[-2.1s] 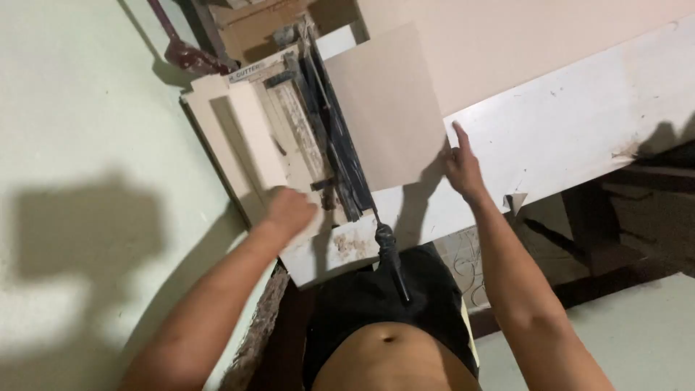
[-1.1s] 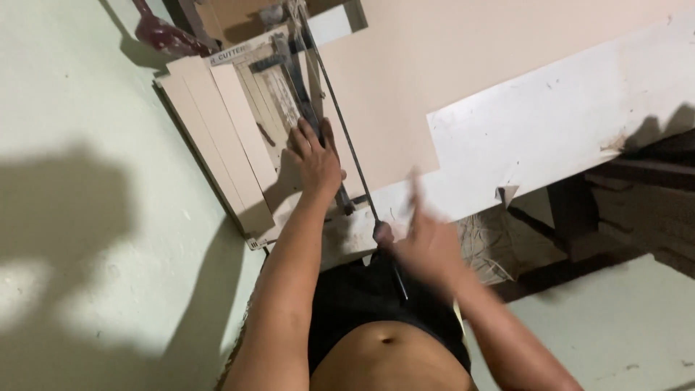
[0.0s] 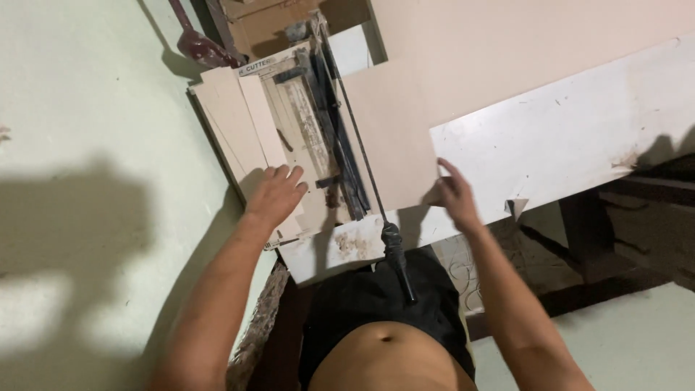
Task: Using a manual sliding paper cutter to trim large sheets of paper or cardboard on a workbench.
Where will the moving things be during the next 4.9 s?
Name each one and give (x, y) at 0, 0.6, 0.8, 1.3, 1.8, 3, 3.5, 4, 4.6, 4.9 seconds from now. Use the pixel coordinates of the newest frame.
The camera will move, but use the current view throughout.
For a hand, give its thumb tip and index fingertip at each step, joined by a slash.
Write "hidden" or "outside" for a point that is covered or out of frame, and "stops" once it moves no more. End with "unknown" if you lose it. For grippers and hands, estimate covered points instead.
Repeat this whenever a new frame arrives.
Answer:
small beige cardboard sheet: (389, 136) (377, 115) (377, 115) (377, 115) (387, 131) (372, 123) (373, 123) (377, 146) (353, 123) (358, 120)
beige cardboard strip: hidden hidden hidden (339, 113) (263, 134) (266, 130) hidden hidden hidden hidden
left hand: (289, 195)/(298, 191) (358, 175)/(338, 138) (356, 176)/(340, 129) (361, 183)/(356, 181) (286, 201)/(291, 207) (357, 174)/(348, 130) (318, 207)/(323, 206) (285, 150)/(227, 125) (364, 173)/(339, 125) (355, 174)/(336, 129)
right hand: (438, 185)/(439, 155) (406, 184)/(423, 152) (381, 249)/(391, 216) (384, 227)/(394, 207) (422, 173)/(425, 150) (377, 243)/(396, 218) (390, 181)/(413, 156) (401, 190)/(404, 183) (387, 165)/(384, 151) (394, 203)/(400, 169)

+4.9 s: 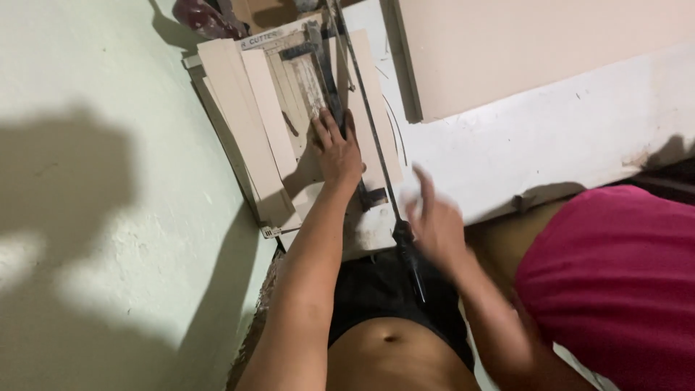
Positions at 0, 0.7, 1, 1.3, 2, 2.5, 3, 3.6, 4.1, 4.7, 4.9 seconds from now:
beige cardboard strip: hidden hidden (351, 117) (285, 151) (270, 117) stops
left hand: (362, 166)/(344, 117) (363, 167)/(346, 112) (363, 188)/(370, 176) (325, 208)/(329, 209) (287, 161)/(221, 137) (293, 164)/(274, 128) (350, 160)/(344, 121) (360, 162)/(352, 121) (362, 173)/(348, 121) (365, 174)/(350, 123) (369, 176)/(356, 122)
right hand: (406, 203)/(414, 165) (391, 227)/(395, 201) (403, 203)/(405, 199) (387, 172)/(404, 161) (394, 172)/(408, 161) (388, 178)/(385, 160) (383, 154)/(377, 134) (372, 156)/(375, 154) (395, 163)/(391, 152) (391, 242)/(402, 207) (395, 275)/(423, 219)

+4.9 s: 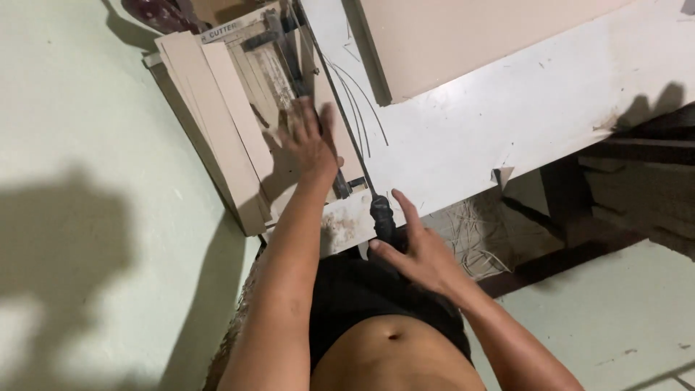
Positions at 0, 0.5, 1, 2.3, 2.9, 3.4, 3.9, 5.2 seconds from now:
small beige cardboard sheet: (331, 102) (287, 153) (240, 117) (242, 121) (243, 105) (242, 114) stops
large beige cardboard sheet: (483, 30) (483, 30) (483, 30) (483, 30) (483, 30) (483, 30) (483, 30) outside
left hand: (343, 161)/(323, 107) (337, 215)/(339, 214) (271, 188)/(261, 176) (264, 195)/(208, 182) (310, 165)/(273, 145) (312, 176)/(281, 156) (349, 177)/(318, 145) (457, 62)/(445, 81)
right hand: (372, 248)/(396, 191) (391, 250)/(384, 202) (471, 226)/(472, 193) (491, 232)/(499, 219) (502, 239)/(510, 226) (493, 240)/(500, 225) (481, 241)/(483, 224) (522, 63)/(496, 72)

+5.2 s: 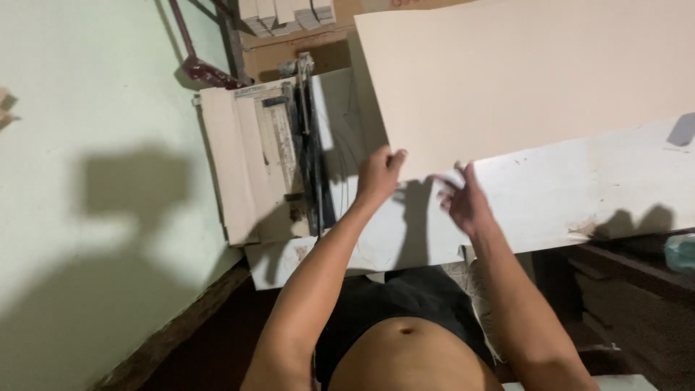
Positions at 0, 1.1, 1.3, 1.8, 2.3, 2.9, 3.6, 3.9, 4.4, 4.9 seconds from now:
paper cutter blade arm with black handle: (319, 179) (319, 179) (319, 179) (319, 179) (319, 179) (319, 179) (318, 210) (316, 210) (309, 209) (309, 209)
large beige cardboard sheet: (532, 81) (420, 161) (402, 157) (409, 154) (432, 161) (428, 148) (419, 142) (419, 142) (438, 135) (436, 146)
beige cardboard strip: hidden hidden hidden hidden hidden hidden hidden hidden (264, 170) (252, 153)
left hand: (403, 152)/(398, 164) (270, 281)/(264, 272) (266, 252)/(255, 250) (259, 250)/(259, 250) (290, 256)/(289, 243) (317, 194)/(303, 157) (311, 197)/(303, 153) (307, 193)/(307, 153) (283, 219)/(275, 227) (306, 198)/(299, 161)
right hand: (468, 164)/(453, 165) (369, 210)/(372, 213) (364, 207)/(348, 221) (334, 211)/(333, 217) (382, 218)/(387, 219) (379, 204)/(379, 204) (317, 269)/(332, 239) (309, 270)/(334, 238) (388, 200)/(405, 210) (372, 209)/(376, 208)

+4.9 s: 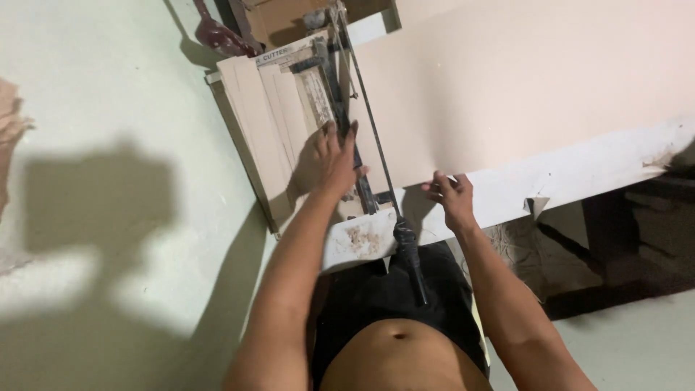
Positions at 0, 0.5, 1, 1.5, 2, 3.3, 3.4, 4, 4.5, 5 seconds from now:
large beige cardboard sheet: (521, 85) (509, 88) (509, 88) (526, 87) (518, 94) (522, 84) (524, 82) (511, 90) stops
beige cardboard strip: hidden hidden (359, 114) (302, 131) (302, 130) (302, 130) (302, 130) hidden hidden hidden
beige cardboard strip: hidden hidden hidden hidden hidden (366, 124) (362, 122) (322, 137) (317, 139) (312, 137)
left hand: (366, 169)/(352, 128) (365, 171)/(353, 118) (367, 167)/(372, 143) (328, 186)/(332, 180) (371, 171)/(355, 120) (359, 166)/(367, 157) (365, 152)/(377, 147) (325, 198)/(338, 191) (323, 171)/(330, 157) (318, 150)/(326, 128)
right hand: (438, 171)/(440, 169) (386, 251)/(413, 202) (405, 248)/(420, 212) (471, 172)/(475, 178) (440, 171)/(439, 177) (455, 164)/(454, 172) (451, 165)/(451, 173) (435, 177)/(436, 181) (435, 171)/(434, 173) (435, 172)/(435, 174)

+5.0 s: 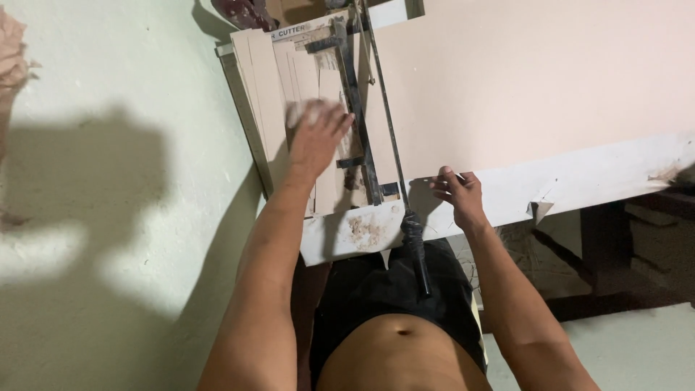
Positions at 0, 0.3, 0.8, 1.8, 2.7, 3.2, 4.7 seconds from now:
large beige cardboard sheet: (527, 85) (529, 83) (530, 87) (536, 96) (534, 88) (537, 89) (543, 82)
beige cardboard strip: (324, 119) (302, 115) (296, 105) (296, 105) hidden hidden hidden
beige cardboard strip: hidden hidden hidden (374, 112) (303, 114) (303, 114) hidden
left hand: (328, 133)/(338, 112) (319, 131)/(318, 103) (383, 163)/(372, 113) (378, 129)/(377, 130) (361, 154)/(358, 116) (375, 162)/(367, 109) (380, 162)/(367, 111)
right hand: (444, 166)/(442, 169) (445, 166)/(444, 170) (442, 166)/(439, 170) (414, 244)/(431, 209) (454, 170)/(455, 168) (391, 246)/(419, 199) (450, 166)/(447, 179)

